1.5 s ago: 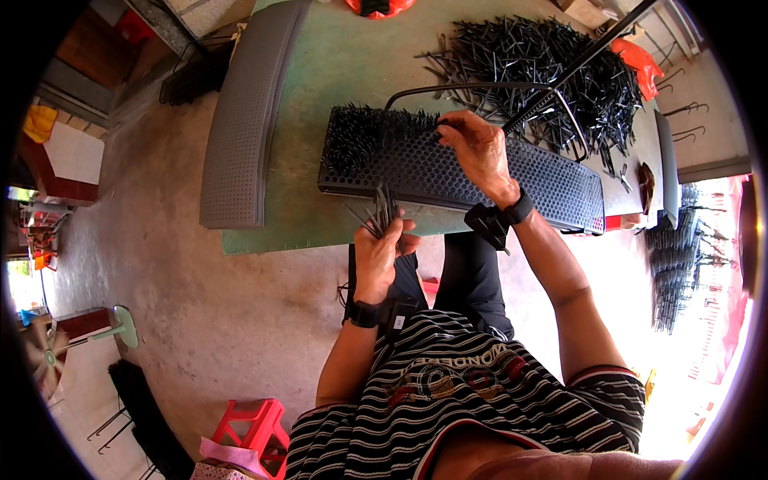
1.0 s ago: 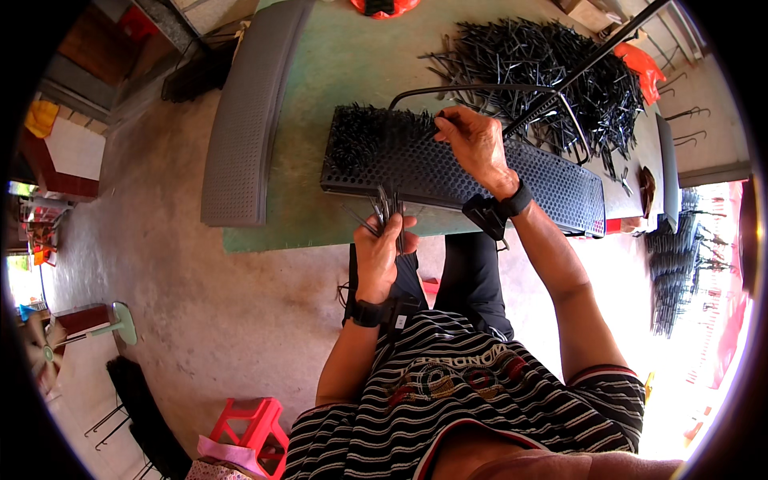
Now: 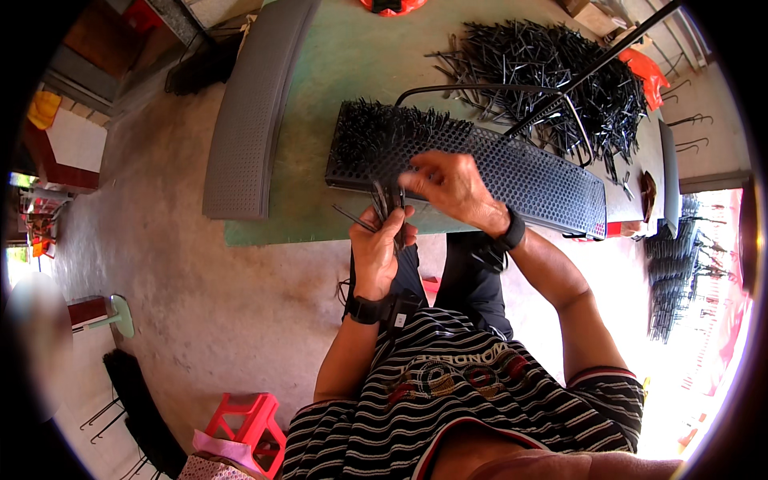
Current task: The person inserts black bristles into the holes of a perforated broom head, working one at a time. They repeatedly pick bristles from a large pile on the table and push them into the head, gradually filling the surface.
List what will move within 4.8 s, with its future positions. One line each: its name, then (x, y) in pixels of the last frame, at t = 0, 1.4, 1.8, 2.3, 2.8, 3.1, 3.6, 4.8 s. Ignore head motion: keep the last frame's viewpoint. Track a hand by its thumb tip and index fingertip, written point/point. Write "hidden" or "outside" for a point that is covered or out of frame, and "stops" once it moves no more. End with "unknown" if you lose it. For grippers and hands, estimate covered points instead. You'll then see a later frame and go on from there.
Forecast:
single black bristle: (402, 192) (421, 127) (410, 125) hidden hidden hidden hidden hidden
single black bristle: hidden hidden hidden (402, 227) (419, 177) (417, 128) (396, 130) hidden
right hand: (407, 178)/(417, 168) (421, 134)/(422, 124) (415, 133)/(416, 121) (426, 224)/(413, 213) (433, 181)/(427, 167) (428, 127)/(428, 117) (404, 133)/(402, 127) (407, 168)/(406, 171)

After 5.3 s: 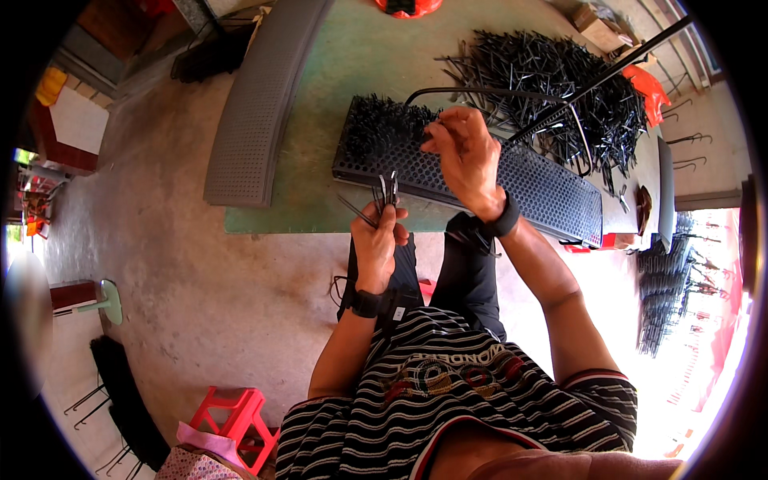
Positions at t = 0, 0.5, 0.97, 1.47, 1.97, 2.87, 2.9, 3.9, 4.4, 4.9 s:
bunch of black bristles: (383, 198) (379, 196) (377, 195) (375, 198) (375, 197) (374, 205) (374, 205) (380, 208) (374, 213) (386, 218)
single black bristle: (428, 132) (414, 122) hidden hidden hidden hidden hidden hidden hidden hidden
single black bristle: hidden hidden (389, 182) (414, 131) hidden hidden hidden hidden hidden hidden
single black bristle: hidden hidden hidden hidden hidden hidden hidden (404, 185) (387, 148) hidden
left hand: (392, 204)/(397, 203) (386, 201)/(392, 202) (388, 198)/(396, 197) (387, 199)/(396, 196) (388, 197)/(397, 194) (382, 206)/(389, 204) (381, 206)/(389, 204) (401, 206)/(410, 203) (394, 213)/(405, 208) (406, 212)/(408, 201)
right hand: (433, 130)/(439, 119) (416, 123)/(420, 117) (403, 173)/(408, 168) (422, 126)/(427, 115) (400, 158)/(404, 149) (401, 152)/(402, 141) (400, 153)/(401, 142) (405, 159)/(404, 162) (390, 144)/(400, 130) (383, 191)/(389, 184)

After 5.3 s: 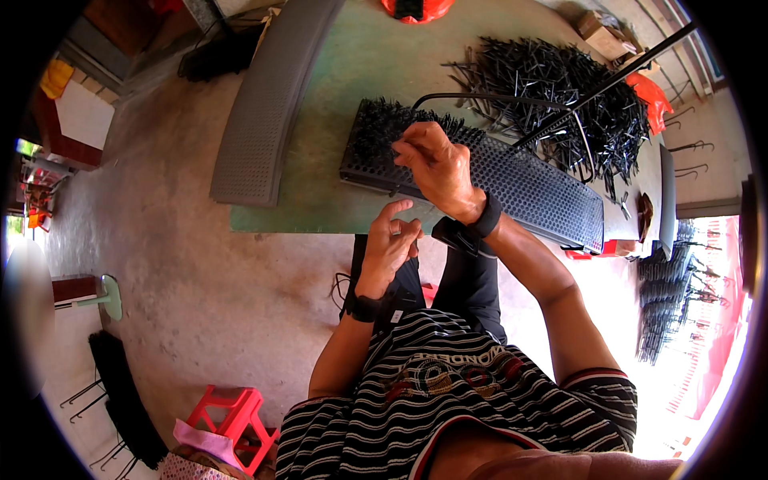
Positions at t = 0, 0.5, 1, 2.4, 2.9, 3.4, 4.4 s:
black perforated broom head with metal frame: (478, 172) (478, 172) (478, 172) (478, 172) (482, 182) (492, 187) (531, 183)
left hand: (420, 221)/(411, 205) (407, 218)/(406, 207) (389, 201)/(407, 205) (476, 208)/(478, 192) (497, 223)/(521, 196) (478, 220)/(502, 192) (478, 229)/(500, 198)
right hand: (401, 147)/(406, 134) (388, 155)/(395, 145) (397, 189)/(400, 180) (605, 195)/(603, 189) (585, 238)/(586, 242) (593, 235)/(585, 242) (588, 144)/(592, 148)

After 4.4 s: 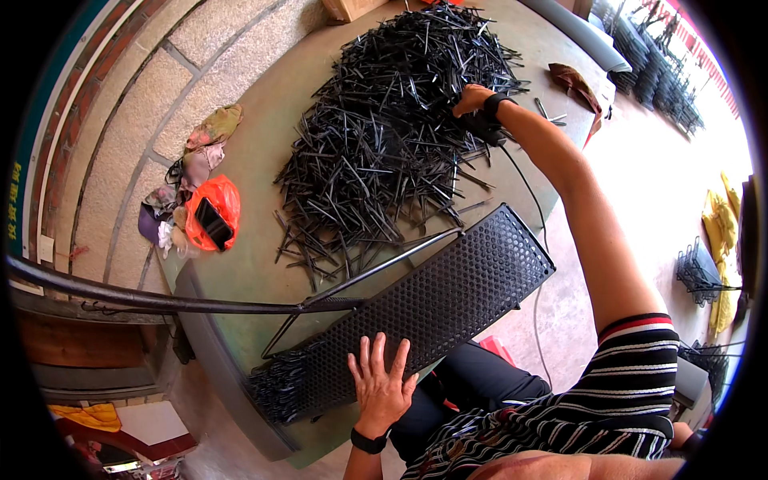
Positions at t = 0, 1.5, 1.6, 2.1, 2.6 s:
left hand: (415, 376)/(405, 341) (398, 394)/(381, 367) (384, 392)/(370, 368) (367, 380)/(360, 357) (356, 376)/(350, 356)
right hand: (454, 117)/(464, 107) (492, 145)/(503, 102) (492, 143)/(500, 105) (493, 138)/(503, 105) (492, 136)/(504, 102)

